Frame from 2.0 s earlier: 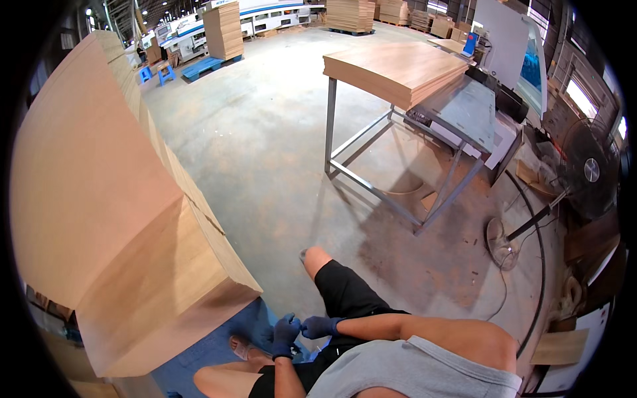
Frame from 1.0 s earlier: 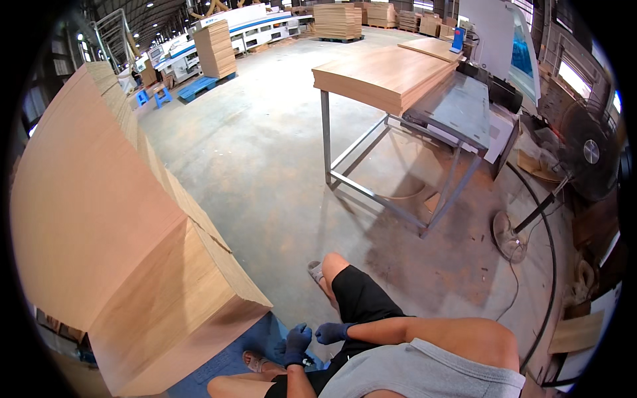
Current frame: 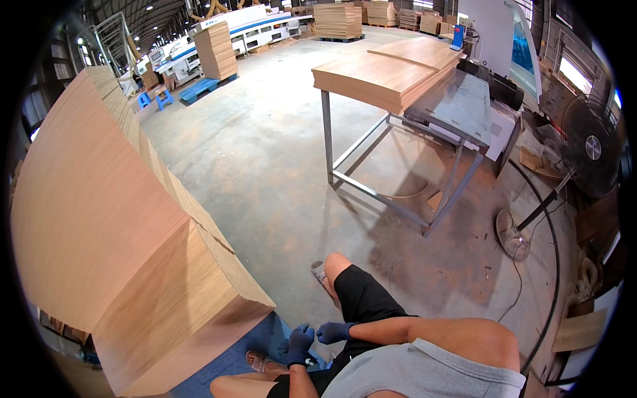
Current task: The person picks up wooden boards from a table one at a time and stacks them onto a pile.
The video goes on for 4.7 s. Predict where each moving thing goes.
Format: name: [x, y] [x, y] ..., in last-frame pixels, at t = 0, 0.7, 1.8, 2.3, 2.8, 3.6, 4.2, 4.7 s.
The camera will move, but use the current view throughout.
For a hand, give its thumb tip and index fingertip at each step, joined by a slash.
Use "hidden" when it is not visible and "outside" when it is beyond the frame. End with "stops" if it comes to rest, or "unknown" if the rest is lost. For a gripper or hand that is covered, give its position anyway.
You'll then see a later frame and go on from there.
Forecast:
light wooden board: [418, 52] [418, 52] [418, 52] [418, 52] [418, 52] [384, 65] [233, 236] [216, 303]
right hand: [320, 338]/[322, 338] [320, 339]/[321, 338] [319, 337]/[322, 337] [318, 337]/[320, 336] [336, 246]/[334, 247] [376, 109]/[368, 109] [419, 164]/[391, 158] [463, 144]/[451, 136]

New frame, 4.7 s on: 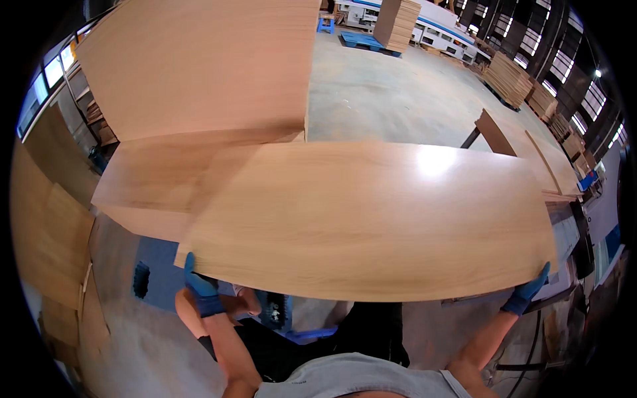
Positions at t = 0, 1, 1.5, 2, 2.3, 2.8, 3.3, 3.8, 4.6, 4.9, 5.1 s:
light wooden board: [368, 219] [219, 175] [215, 164] [230, 162] [247, 157] [224, 165] [224, 165] [224, 165] [224, 165] [224, 165] hidden
light wooden board: [553, 164] [553, 164] [553, 164] [553, 164] [553, 164] [553, 164] [553, 164] [504, 166] [309, 226] [262, 205] [236, 195]
left hand: [191, 254]/[199, 244] [182, 212]/[183, 213] [173, 197]/[177, 208] [171, 196]/[174, 200] [175, 193]/[178, 201] [191, 198]/[194, 204] [240, 227]/[240, 233] [362, 248]/[364, 233] [154, 251]/[160, 241] [146, 234]/[150, 229] [181, 225]/[176, 223]
right hand: [544, 265]/[540, 252] [316, 229]/[321, 229] [294, 201]/[303, 206] [291, 198]/[300, 203] [296, 207]/[299, 209] [337, 259]/[333, 267] [536, 216]/[522, 210] [475, 212]/[459, 218] [484, 266]/[479, 256] [373, 268]/[375, 254] [338, 254]/[332, 254]

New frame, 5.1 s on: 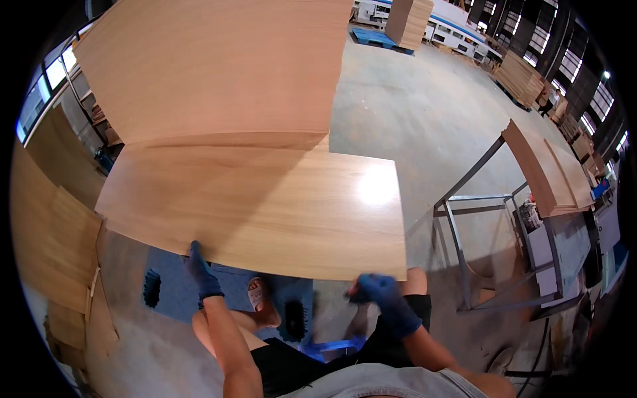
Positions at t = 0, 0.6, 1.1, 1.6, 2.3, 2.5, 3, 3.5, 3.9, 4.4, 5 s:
light wooden board: [256, 211] [235, 179] [229, 176] [251, 175] [251, 175] [251, 175] [251, 175] [251, 175] [251, 175] hidden hidden
light wooden board: [569, 173] [569, 173] [569, 173] [569, 173] [569, 173] [569, 173] [553, 172] [472, 198] [401, 237] [278, 207] [231, 177]
left hand: [195, 241]/[189, 238] [188, 208]/[191, 221] [172, 212]/[179, 218] [182, 206]/[188, 208] [197, 207]/[198, 215] [180, 201]/[162, 204] [259, 206]/[253, 194] [379, 275]/[382, 245] [206, 271]/[214, 256] [186, 235]/[187, 234] [183, 206]/[176, 219]
right hand: [369, 277]/[363, 276] [327, 211]/[333, 220] [310, 211]/[319, 219] [322, 305]/[324, 302] [480, 247]/[473, 247] [543, 235]/[532, 232] [553, 207]/[546, 204] [553, 268]/[544, 251] [551, 287]/[548, 274] [366, 284]/[353, 283] [327, 220]/[328, 222]

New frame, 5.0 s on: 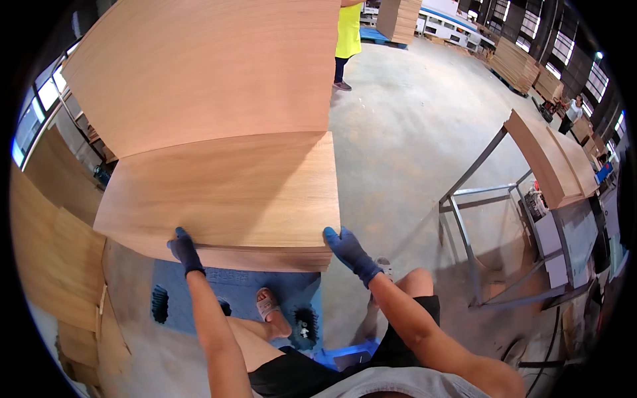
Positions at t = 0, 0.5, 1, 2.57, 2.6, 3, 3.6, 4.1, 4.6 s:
light wooden board: [223, 194] [227, 186] [241, 188] stops
light wooden board: [574, 161] [574, 161] [574, 161] [574, 161] [574, 161] [574, 161] [555, 160] [488, 175] [414, 242]
left hand: [178, 226]/[173, 239] [173, 228]/[175, 240] [183, 228]/[184, 234] [186, 233]/[182, 225] [186, 232]/[183, 224] [177, 234]/[174, 230] [242, 223]/[240, 211] [451, 283]/[453, 242] [223, 295]/[230, 277]
right hand: [326, 230]/[328, 232] [318, 231]/[331, 226] [339, 321]/[343, 321] [350, 316]/[354, 319] [352, 315]/[356, 317] [468, 253]/[461, 254] [568, 197]/[556, 192] [534, 246]/[517, 226] [567, 280]/[563, 265]

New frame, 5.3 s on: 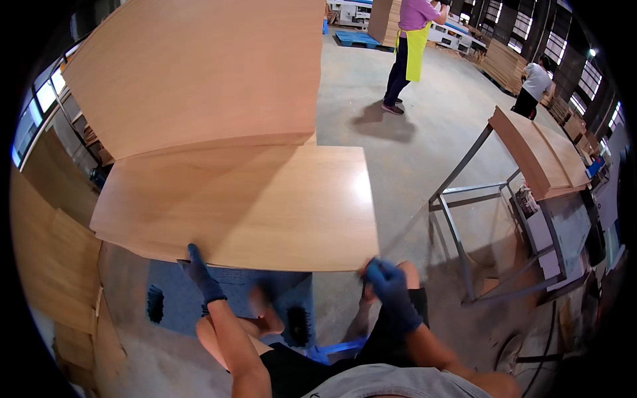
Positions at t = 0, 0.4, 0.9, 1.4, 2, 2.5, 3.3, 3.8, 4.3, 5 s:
light wooden board: [239, 207] [226, 185] [214, 183] [245, 182] [245, 182] [245, 182] [245, 182] [245, 182] [245, 182] hidden
light wooden board: [564, 157] [564, 157] [564, 157] [564, 157] [564, 157] [564, 157] [536, 154] [444, 206] [346, 241] [239, 194]
left hand: [188, 245]/[182, 246] [183, 219]/[176, 231] [162, 221]/[163, 230] [182, 219]/[187, 229] [186, 219]/[192, 227] [185, 218]/[190, 225] [226, 222]/[224, 208] [298, 279]/[308, 254] [164, 275]/[169, 263] [188, 232]/[181, 243]
right hand: [370, 268]/[365, 269] [323, 218]/[327, 214] [299, 217]/[310, 212] [320, 288]/[320, 289] [346, 315]/[349, 318] [487, 235]/[480, 235] [532, 201]/[523, 197] [560, 266]/[554, 250] [508, 273]/[502, 262] [359, 226]/[365, 220]

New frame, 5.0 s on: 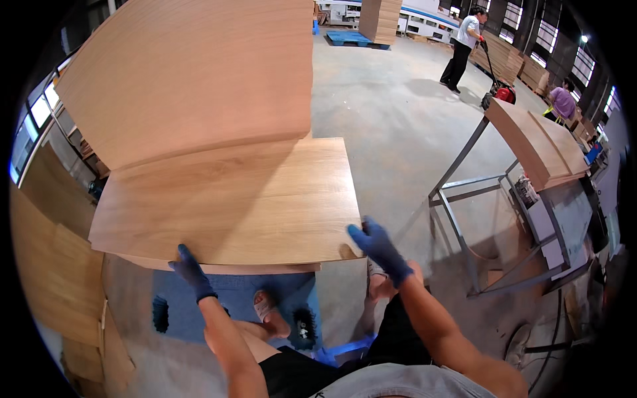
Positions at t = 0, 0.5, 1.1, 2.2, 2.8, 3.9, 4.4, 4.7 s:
light wooden board: [229, 204] [206, 193] [223, 187] stops
light wooden board: [562, 144] [562, 144] [562, 144] [562, 144] [562, 144] [520, 140] [440, 195] [395, 220]
left hand: [181, 246]/[175, 256] [152, 232]/[154, 239] [157, 231]/[158, 238] [187, 228]/[184, 242] [190, 232]/[187, 242] [191, 239]/[176, 245] [360, 281]/[346, 256] [225, 296]/[226, 277]
right hand: [354, 228]/[359, 221] [303, 215]/[310, 215] [305, 211]/[312, 215] [338, 323]/[340, 331] [342, 313]/[344, 319] [536, 181]/[530, 175] [489, 259]/[472, 245] [555, 255]/[546, 239]

